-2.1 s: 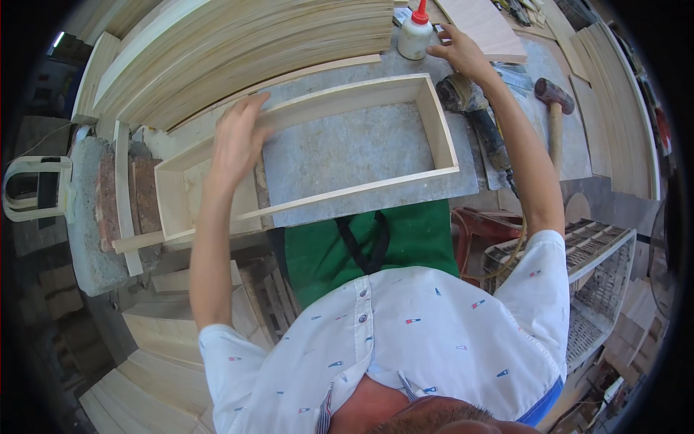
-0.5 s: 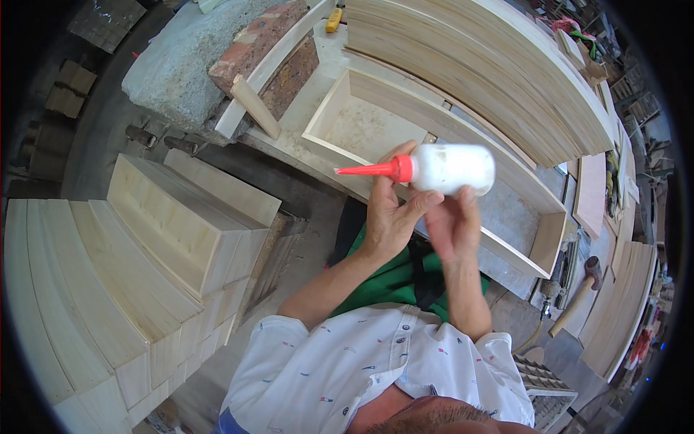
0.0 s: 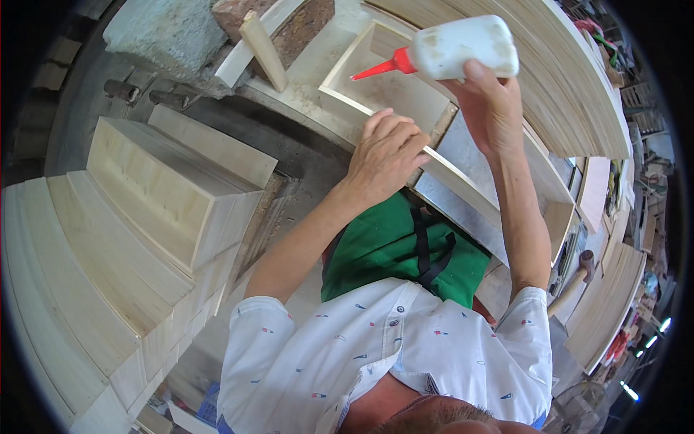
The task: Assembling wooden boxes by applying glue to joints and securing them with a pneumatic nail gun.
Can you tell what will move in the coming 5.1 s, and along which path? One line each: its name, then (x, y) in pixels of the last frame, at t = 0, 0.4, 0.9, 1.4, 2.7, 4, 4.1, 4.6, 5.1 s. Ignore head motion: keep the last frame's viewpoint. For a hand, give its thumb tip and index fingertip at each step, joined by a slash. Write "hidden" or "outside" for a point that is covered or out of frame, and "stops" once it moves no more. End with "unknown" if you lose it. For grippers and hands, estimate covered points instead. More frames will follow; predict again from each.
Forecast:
white glue bottle with red nozzle: (455, 50) (405, 43) (403, 43) (416, 23) (471, 15) (581, 140) (585, 150) (599, 191) (606, 222)
left hand: (423, 160)/(427, 140) (428, 161)/(428, 143) (428, 163)/(428, 145) (425, 163)/(429, 145) (423, 162)/(427, 143) (415, 153)/(416, 137) (414, 154)/(417, 137) (406, 149)/(411, 133) (402, 147)/(408, 131)
right hand: (475, 60)/(464, 34) (418, 48)/(412, 29) (418, 53)/(415, 29) (423, 34)/(427, 7) (474, 15)/outside (582, 147)/(585, 132) (587, 156)/(590, 143) (600, 196)/(603, 185) (607, 226)/(609, 216)

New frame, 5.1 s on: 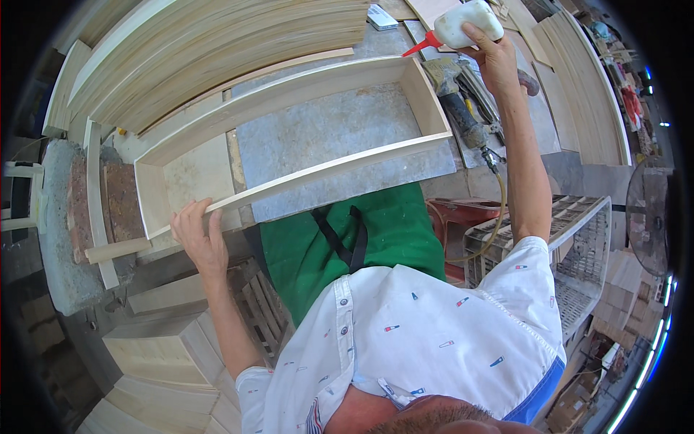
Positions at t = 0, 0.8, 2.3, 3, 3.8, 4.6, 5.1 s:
white glue bottle with red nozzle: (463, 26) (488, 48) (163, 160) (141, 193) (252, 137) (443, 122) (513, 129)
left hand: (217, 212)/(207, 200) (216, 210)/(206, 199) (175, 237)/(150, 236) (178, 236)/(155, 231) (177, 237)/(155, 231) (174, 237)/(152, 234) (171, 237)/(150, 234)
right hand: (468, 28)/(464, 17) (495, 50)/(493, 37) (159, 164)/(162, 133) (138, 199)/(136, 170) (256, 152)/(256, 113) (447, 137)/(457, 102) (518, 139)/(523, 116)

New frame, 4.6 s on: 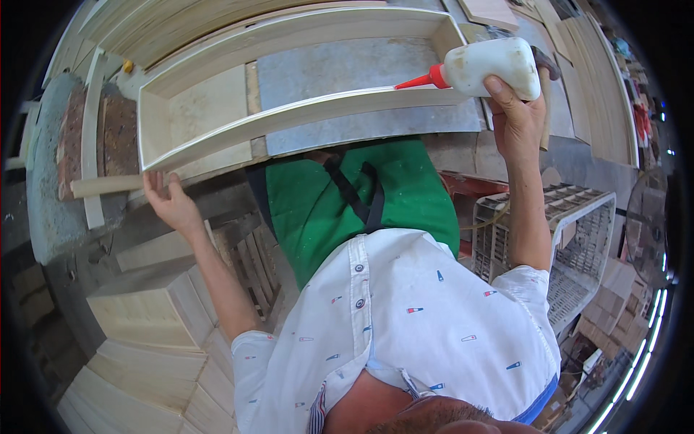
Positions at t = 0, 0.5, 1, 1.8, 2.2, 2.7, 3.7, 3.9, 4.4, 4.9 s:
white glue bottle with red nozzle: (485, 68) (543, 95) (584, 99) (427, 0) outside stops
pinkish plywood panel: (488, 11) (488, 11) (488, 11) (488, 11) (488, 11) (488, 11) (488, 11) outside outside (545, 1)
left hand: (171, 174)/(147, 171) (168, 174)/(145, 172) (169, 175)/(145, 172) (166, 187)/(146, 181) (103, 140)/(92, 130) (146, 144)/(139, 131) (424, 37)/(430, 18) (487, 20)/(476, 4) (477, 16)/(456, 3) (539, 0)/(543, 6)
right hand: (490, 80)/(499, 53) (549, 103)/(553, 85) (600, 104)/(591, 87) outside outside (480, 12)/(503, 7) (487, 15)/(507, 17) (492, 19)/(507, 20) (504, 20)/(512, 16) (611, 79)/(608, 71)

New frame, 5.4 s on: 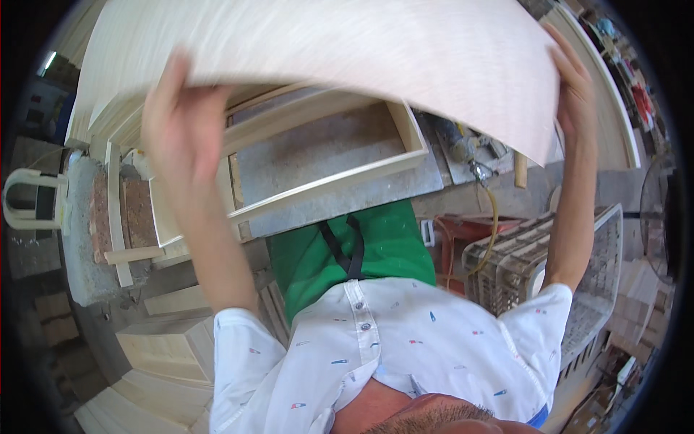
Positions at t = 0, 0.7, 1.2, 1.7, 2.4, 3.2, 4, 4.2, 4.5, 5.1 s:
pinkish plywood panel: (336, 46) (301, 144) (299, 147) (298, 145) (312, 145) (302, 148) (294, 153) (285, 154) stops
yellow pneumatic nail gun: (455, 139) (455, 139) (455, 139) (455, 139) (455, 139) (455, 139) (446, 106) (478, 104) (502, 153) (482, 166)
left hand: (169, 62)/(195, 40) (187, 218)/(197, 201) (151, 242)/(136, 243) (156, 233)/(144, 231) unknown
right hand: (553, 48)/(543, 29) (410, 110)/(406, 104) (409, 113)/(406, 108) (420, 114)/(416, 113) (418, 118)/(416, 115) (409, 115)/(410, 111) (435, 111)/(444, 97) (465, 95)/(477, 92) (496, 161)/(508, 157) (479, 174)/(487, 174)

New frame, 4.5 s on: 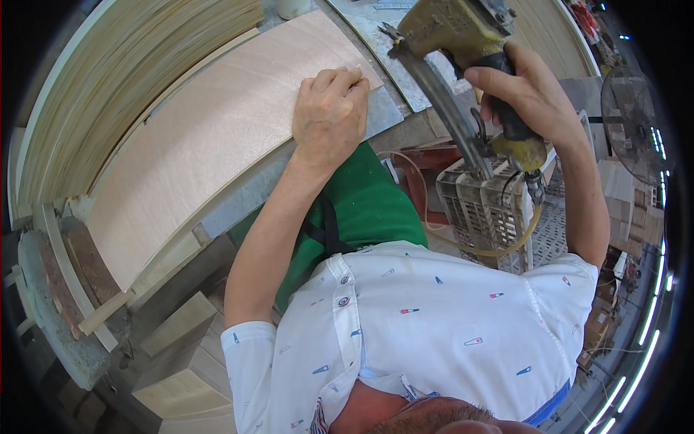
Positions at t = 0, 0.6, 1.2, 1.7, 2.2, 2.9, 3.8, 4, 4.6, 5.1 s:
pinkish plywood panel: (217, 136) (218, 135) (202, 146) (183, 164) (171, 159) (170, 167) (147, 207) (149, 204) (138, 226) (131, 258)
yellow pneumatic nail gun: (475, 67) (458, 84) (459, 67) (404, 87) (354, 120) (358, 124) (357, 124) (356, 126) (353, 127) (234, 170)
left hand: (364, 92)/(366, 85) (365, 92)/(367, 82) (360, 100)/(361, 92) (118, 264)/(105, 262) (122, 263)/(111, 260) (122, 265)/(112, 265) (118, 274)/(110, 273) (120, 272)/(112, 272) (128, 282)/(118, 275) (128, 282)/(120, 274)
right hand: (470, 76)/(478, 72) (457, 92)/(461, 92) (476, 74)/(474, 71) (433, 88)/(436, 78) (396, 123)/(403, 107) (397, 131)/(403, 111) (396, 130)/(404, 113) (395, 128)/(402, 112) (392, 132)/(401, 117) (288, 173)/(302, 134)

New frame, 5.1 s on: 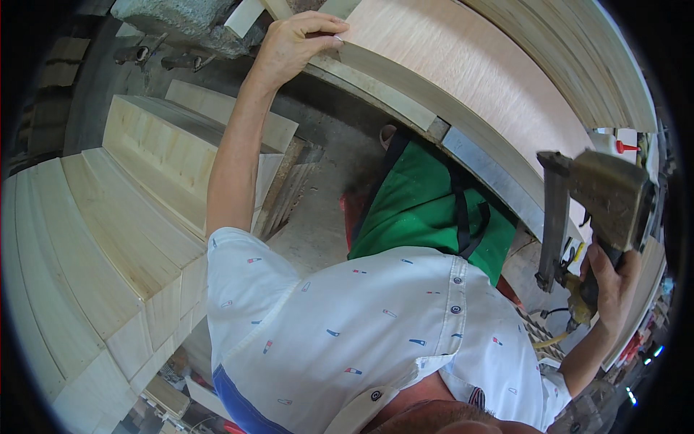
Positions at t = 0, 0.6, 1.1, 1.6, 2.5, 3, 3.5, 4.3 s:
pinkish plywood panel: (483, 78) (501, 97) stops
yellow pneumatic nail gun: (596, 217) (437, 21) (407, 21) (422, 29) (512, 88) (536, 115) (570, 166) (595, 218)
left hand: (338, 39)/(342, 26) (341, 42)/(348, 26) (326, 41)/(343, 25) (319, 42)/(340, 26) (316, 40)/(346, 23) (315, 43)/(342, 25) (313, 40)/(340, 22) (311, 40)/(331, 22)
right hand: (595, 247)/(599, 240) (428, 22)/(446, 22) (394, 15)/(417, 20) (401, 19)/(425, 29) (499, 85)/(507, 77) (534, 123)/(536, 116) (569, 180)/(569, 175) (590, 237)/(590, 233)

